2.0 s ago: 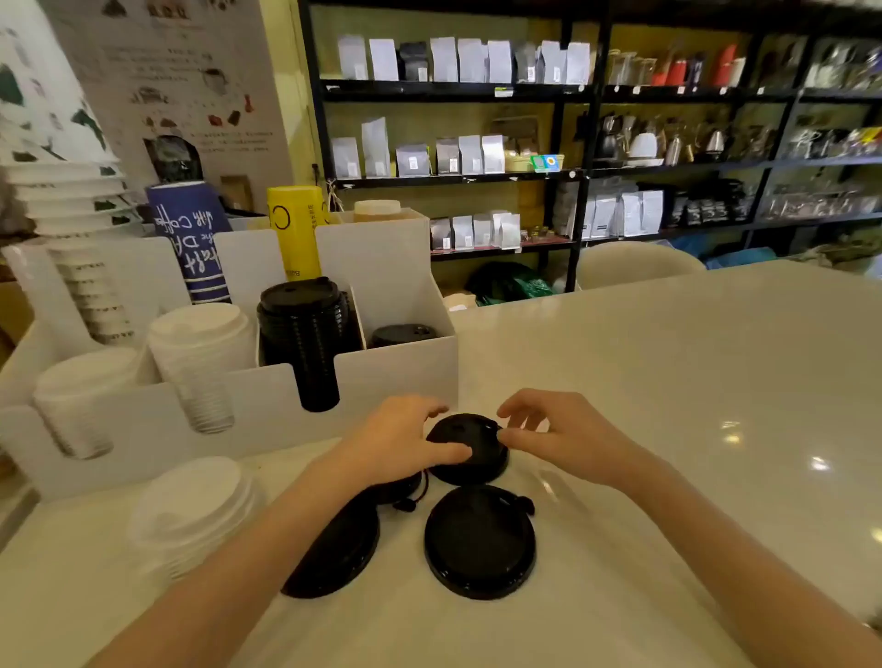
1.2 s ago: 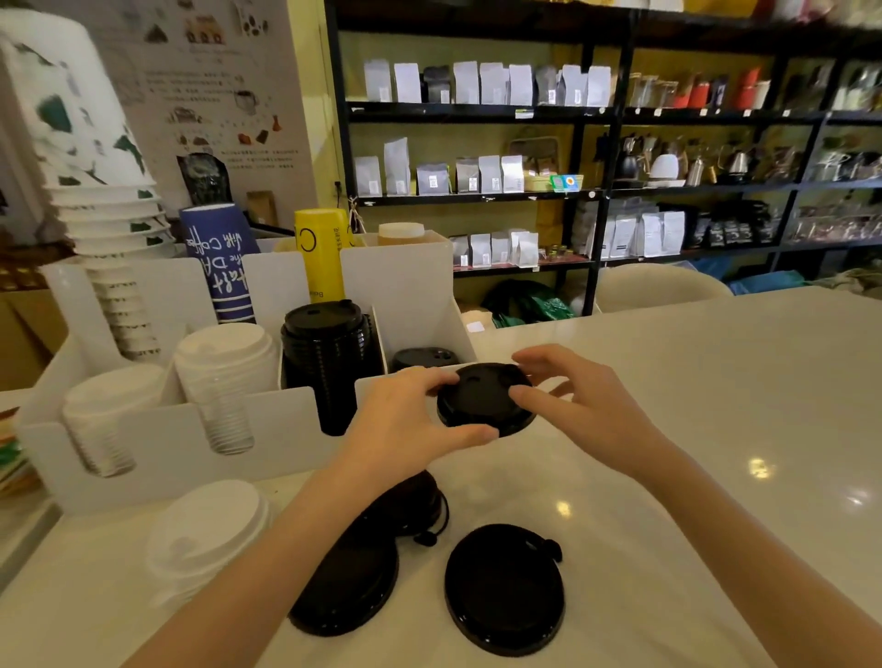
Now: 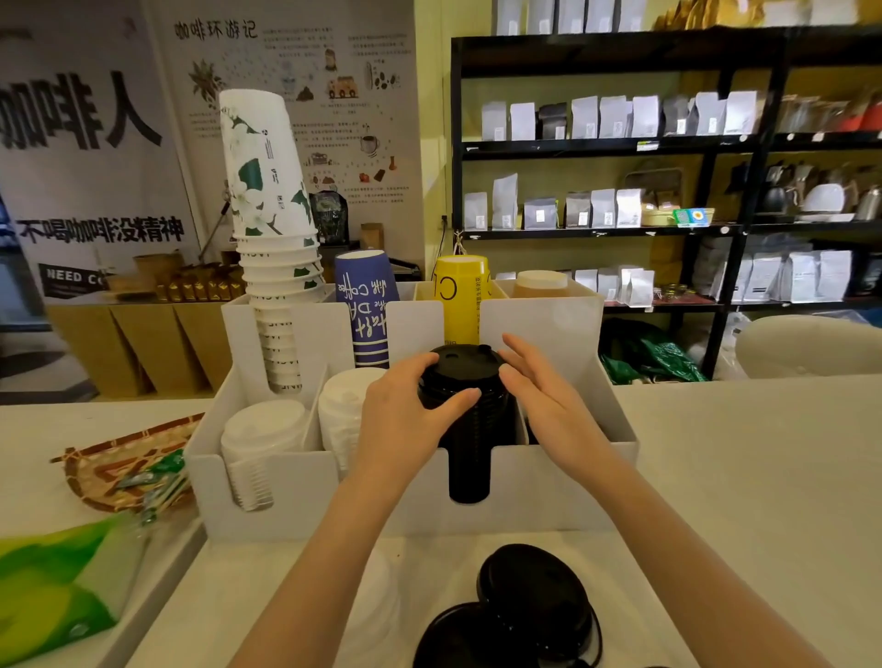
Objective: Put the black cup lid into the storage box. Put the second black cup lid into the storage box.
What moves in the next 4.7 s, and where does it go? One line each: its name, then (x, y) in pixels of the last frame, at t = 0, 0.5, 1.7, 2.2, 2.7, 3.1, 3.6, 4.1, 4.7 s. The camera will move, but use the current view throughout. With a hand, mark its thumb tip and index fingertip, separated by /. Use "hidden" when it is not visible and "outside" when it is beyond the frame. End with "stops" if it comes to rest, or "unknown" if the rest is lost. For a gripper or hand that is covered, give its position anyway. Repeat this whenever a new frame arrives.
black cup lid: (533, 595) (533, 595) (531, 567) (516, 436) (450, 333) (464, 348) (467, 364) stops
left hand: (475, 383)/(443, 339) (476, 387)/(448, 346) (559, 633)/(532, 524) (556, 485)/(510, 398) (474, 341)/(426, 311) (471, 368)/(440, 332) (475, 373)/(447, 337) (479, 380)/(452, 344) (510, 427)/(500, 377)
right hand: (501, 362)/(498, 325) (505, 367)/(501, 336) (595, 555)/(565, 536) (593, 402)/(554, 395) (517, 328)/(487, 318) (508, 327)/(490, 322) (509, 342)/(489, 339) (500, 349)/(491, 344) (545, 386)/(538, 353)

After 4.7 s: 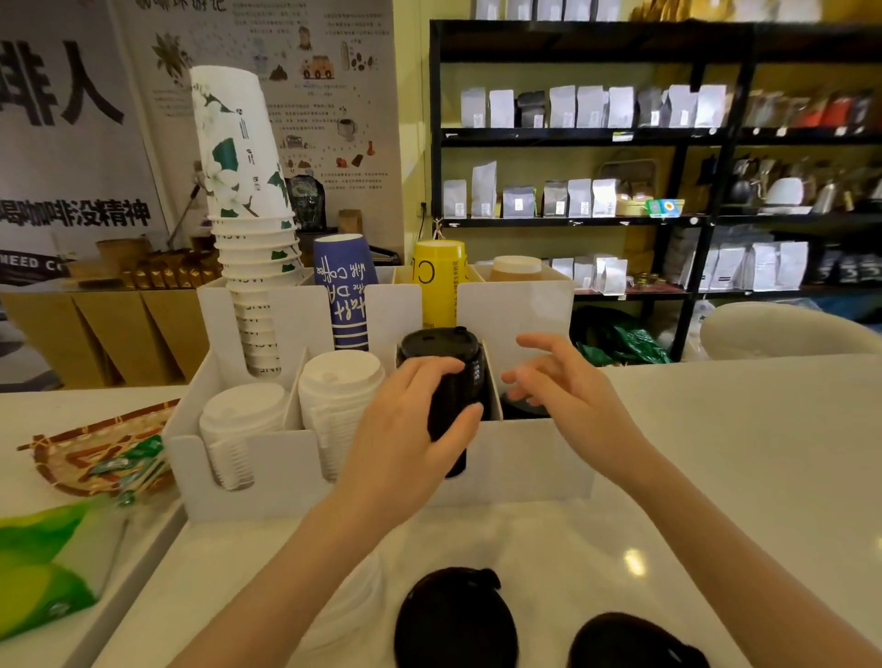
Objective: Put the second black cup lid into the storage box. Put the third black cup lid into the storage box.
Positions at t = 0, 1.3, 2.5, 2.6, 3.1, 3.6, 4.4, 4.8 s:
black cup lid: (455, 623) (461, 569) (440, 339) stops
left hand: (484, 400)/(474, 354) (518, 662)/(485, 555) (464, 350)/(445, 309) (462, 350)/(445, 315) (457, 343)/(450, 311) (448, 346)/(450, 313) (458, 359)/(441, 319) (480, 353)/(459, 309)
right hand: (517, 363)/(511, 332) (508, 568)/(474, 542) (480, 327)/(470, 316) (480, 330)/(469, 317) (470, 343)/(459, 317) (468, 353)/(460, 327) (470, 369)/(471, 325) (504, 396)/(501, 346)

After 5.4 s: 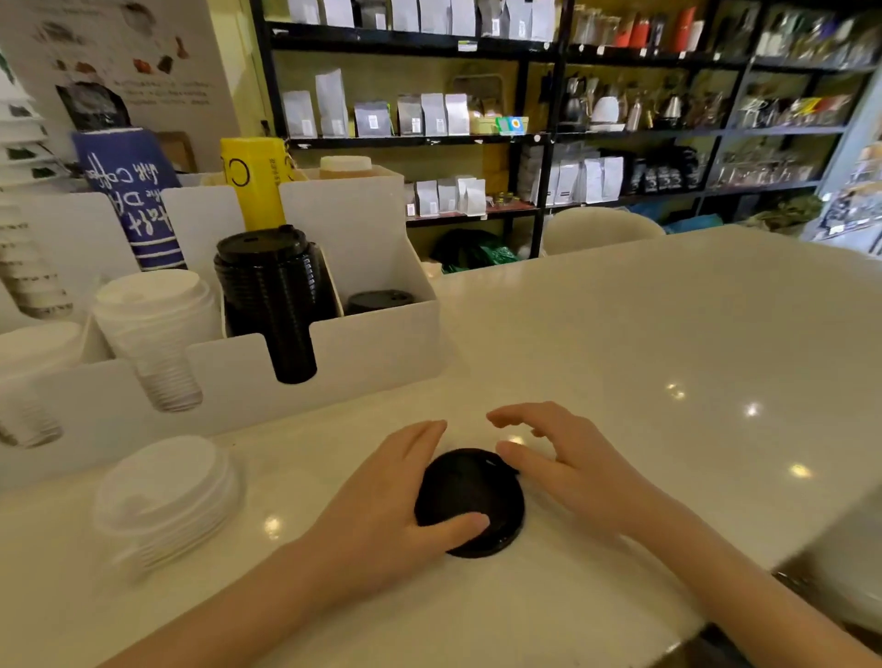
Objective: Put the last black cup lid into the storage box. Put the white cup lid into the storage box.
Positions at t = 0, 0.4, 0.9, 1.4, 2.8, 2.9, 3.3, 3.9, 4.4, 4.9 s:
black cup lid: (470, 501) (473, 503) (444, 428) (310, 262) (262, 242) stops
stack of white cup lids: (165, 501) (165, 501) (165, 501) (165, 501) (165, 501) (165, 501) (165, 501) (165, 501) (176, 493) (117, 443)
left hand: (490, 512)/(456, 406) (506, 563)/(468, 434) (472, 485)/(431, 367) (342, 297)/(279, 217) (278, 259)/(243, 223) (279, 258)/(242, 224) (246, 270)/(199, 200) (180, 511)/(108, 415) (187, 557)/(117, 445) (122, 502)/(35, 397)
right hand: (495, 438)/(478, 407) (498, 475)/(483, 460) (472, 408)/(450, 389) (337, 230)/(321, 205) (296, 224)/(281, 213) (296, 228)/(282, 214) (279, 254)/(283, 193) (187, 442)/(177, 386) (183, 476)/(177, 432) (137, 417)/(118, 382)

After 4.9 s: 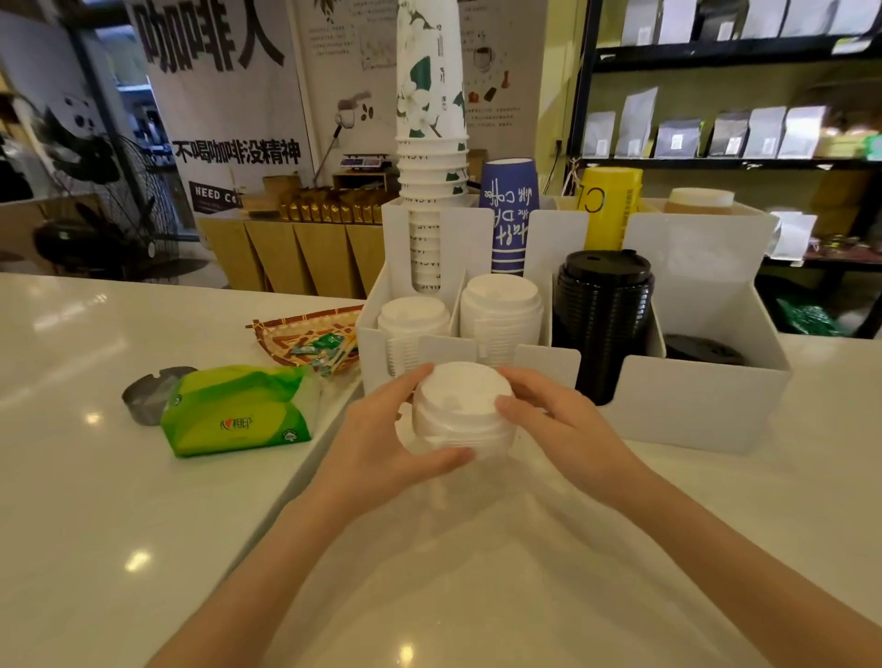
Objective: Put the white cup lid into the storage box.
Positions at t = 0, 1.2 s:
stack of white cup lids: (463, 406) (417, 303)
left hand: (477, 458)/(438, 356) (426, 318)/(398, 276)
right hand: (496, 396)/(483, 362) (433, 283)/(436, 295)

